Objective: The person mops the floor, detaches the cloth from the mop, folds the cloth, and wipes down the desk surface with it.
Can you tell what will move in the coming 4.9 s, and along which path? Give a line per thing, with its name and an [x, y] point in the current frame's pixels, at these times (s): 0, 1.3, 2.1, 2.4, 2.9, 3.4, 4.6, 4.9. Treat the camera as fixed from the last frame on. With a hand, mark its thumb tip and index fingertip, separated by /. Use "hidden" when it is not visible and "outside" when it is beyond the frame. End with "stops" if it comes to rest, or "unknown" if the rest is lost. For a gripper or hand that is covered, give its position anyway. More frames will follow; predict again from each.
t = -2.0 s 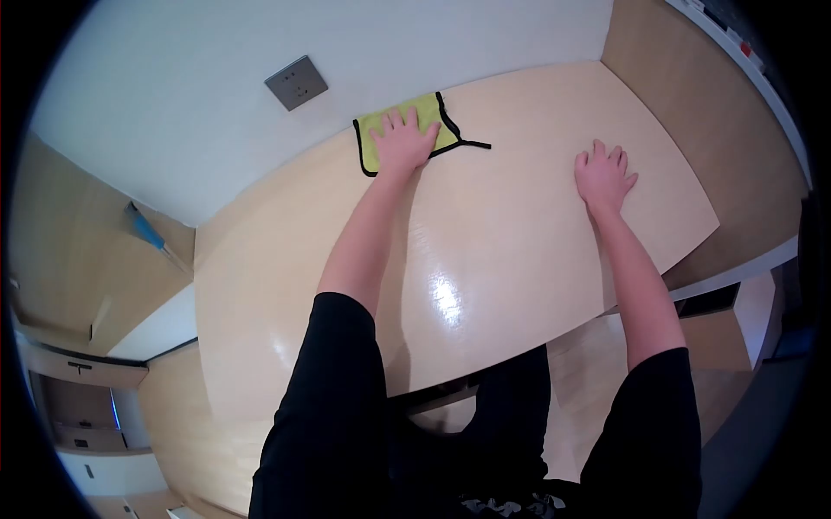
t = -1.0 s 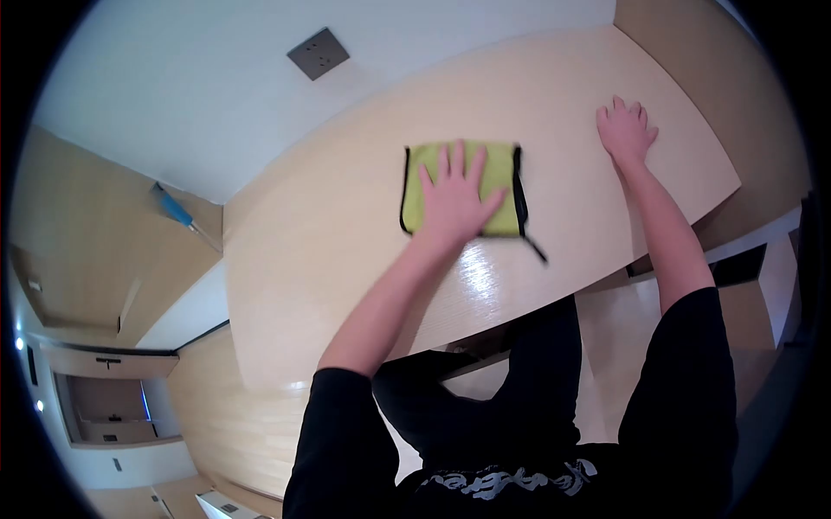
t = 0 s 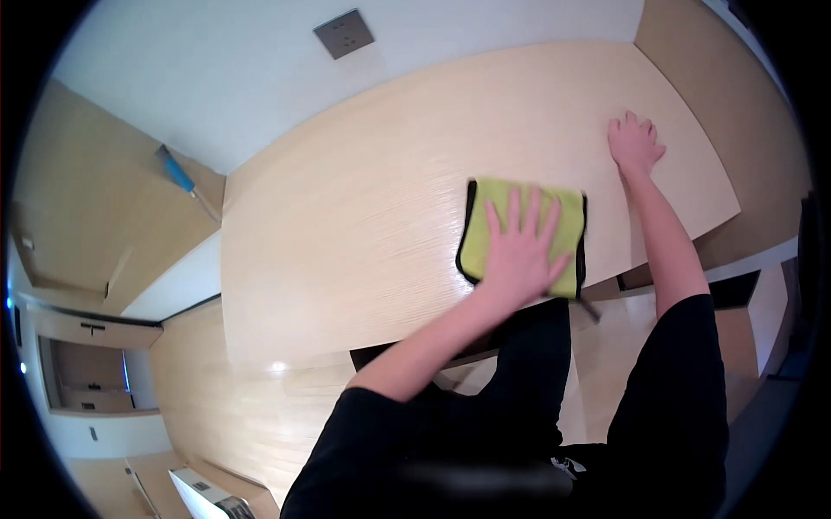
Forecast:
yellow-green cloth with black trim: [523, 237] [475, 101] [364, 304] [360, 209] [347, 121] [344, 251] [316, 143] [317, 136]
left hand: [563, 250]/[552, 196] [508, 94]/[480, 69] [418, 326]/[376, 281] [399, 206]/[365, 171] [375, 104]/[346, 96] [379, 248]/[340, 213] [340, 123]/[311, 119] [338, 120]/[310, 116]

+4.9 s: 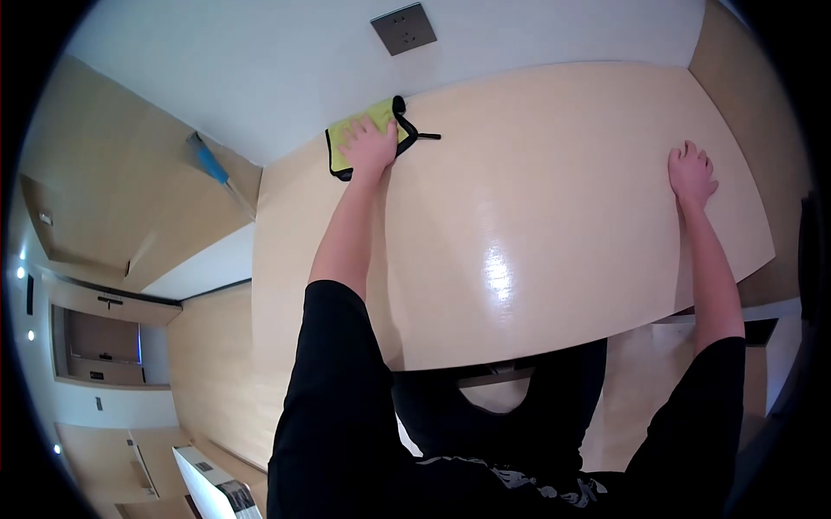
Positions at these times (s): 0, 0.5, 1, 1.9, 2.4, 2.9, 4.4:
yellow-green cloth with black trim: [369, 138] [370, 323] [370, 341] [340, 147] [337, 322] [345, 337] [322, 303]
left hand: [394, 123]/[362, 115] [403, 325]/[373, 287] [403, 359]/[374, 322] [365, 138]/[343, 126] [369, 331]/[340, 295] [378, 336]/[337, 312] [346, 300]/[317, 270]

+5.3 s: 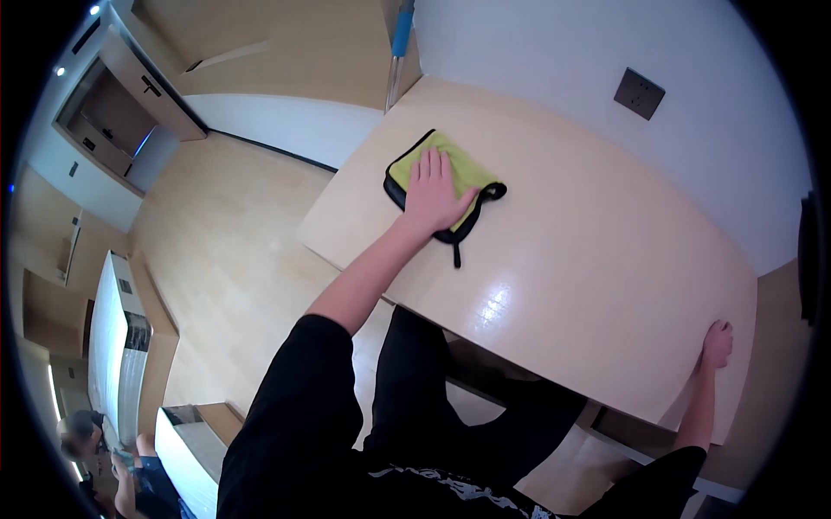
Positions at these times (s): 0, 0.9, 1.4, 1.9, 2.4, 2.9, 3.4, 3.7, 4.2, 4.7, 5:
yellow-green cloth with black trim: [440, 184] [473, 110] [386, 218] [387, 200] [428, 114] [433, 100] [343, 214] [334, 243] [427, 155] [474, 107] [477, 139]
left hand: [474, 188]/[440, 150] [497, 107]/[461, 87] [412, 221]/[382, 182] [416, 200]/[385, 164] [457, 111]/[425, 89] [457, 97]/[424, 80] [363, 209]/[330, 179] [354, 263]/[324, 226] [460, 154]/[429, 124] [502, 102]/[467, 86] [507, 140]/[477, 113]

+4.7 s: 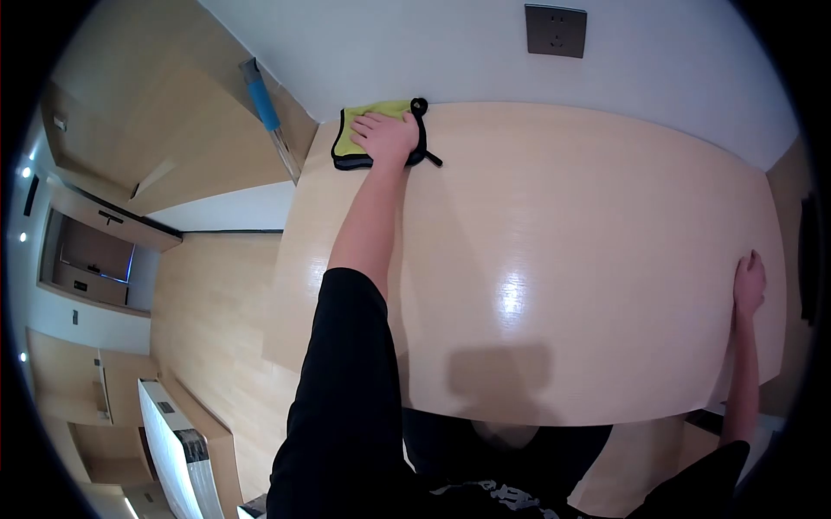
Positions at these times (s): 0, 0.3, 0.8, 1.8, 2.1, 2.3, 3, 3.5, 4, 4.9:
yellow-green cloth with black trim: [379, 134] [391, 173] [419, 372] [442, 187] [441, 156] [443, 149] [463, 263] [451, 392] [506, 240] [533, 316]
left hand: [405, 113]/[362, 114] [423, 158]/[380, 143] [456, 392]/[419, 354] [473, 179]/[445, 147] [472, 148]/[443, 122] [472, 140]/[444, 116] [493, 267]/[475, 222] [479, 426]/[470, 389] [537, 253]/[532, 203] [557, 333]/[563, 284]

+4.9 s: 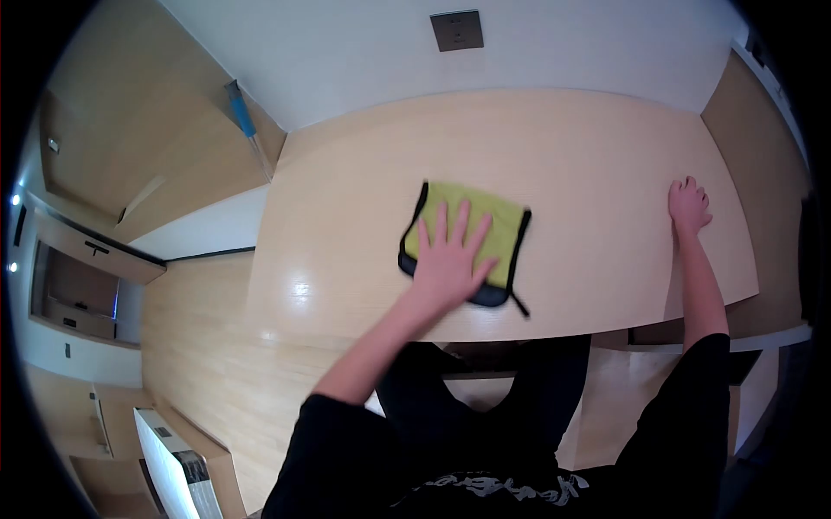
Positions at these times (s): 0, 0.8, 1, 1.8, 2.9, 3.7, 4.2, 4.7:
yellow-green cloth with black trim: [465, 243] [484, 188] [487, 126] [503, 232] [509, 144] [521, 147] [516, 226] [518, 226]
left hand: [491, 256]/[485, 212] [517, 202]/[510, 159] [519, 131]/[501, 102] [538, 243]/[523, 197] [541, 144]/[520, 114] [551, 147]/[526, 114] [544, 252]/[527, 214] [486, 229]/[483, 229]
right hand: [679, 184]/[690, 179] [681, 185]/[693, 180] [683, 186]/[694, 180] [681, 184]/[690, 182] [684, 186]/[693, 183] [684, 184]/[693, 182] [625, 175]/[628, 157] [572, 251]/[567, 241]

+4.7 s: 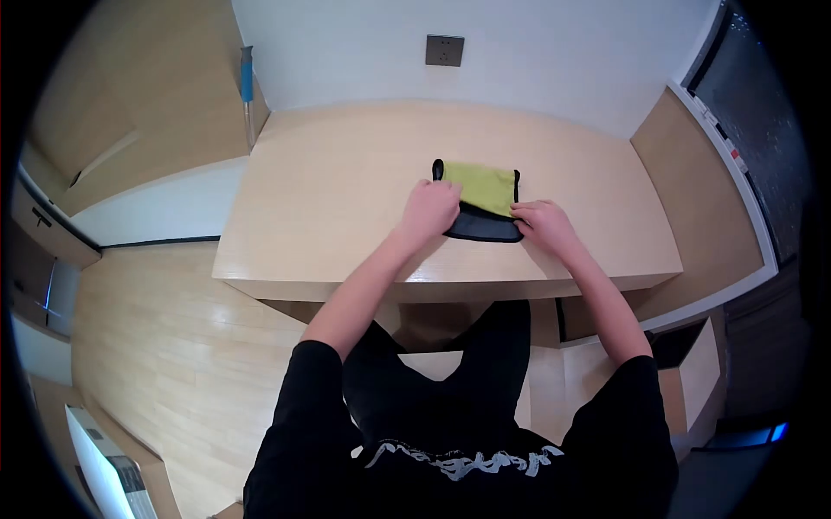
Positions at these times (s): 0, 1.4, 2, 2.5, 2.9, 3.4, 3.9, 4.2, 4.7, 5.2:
yellow-green cloth with black trim: [479, 199] [484, 131] [499, 182] [522, 231] [516, 131] [517, 147] [546, 255] [550, 239] [533, 154] [532, 131]
left hand: [453, 198]/[451, 198] [422, 172]/[411, 151] [418, 173]/[408, 153] [457, 171]/[435, 146] [462, 174]/[440, 148] [461, 175]/[441, 148] [454, 173]/[436, 148] unknown
right hand: [521, 221]/[517, 213] [462, 117]/[495, 112] [477, 171]/[503, 153] [498, 220]/[530, 194] [495, 116]/[526, 114] [496, 136]/[523, 128] [528, 257]/[560, 232] [522, 228]/[558, 207] [508, 137]/[540, 132] [512, 112]/[545, 115]

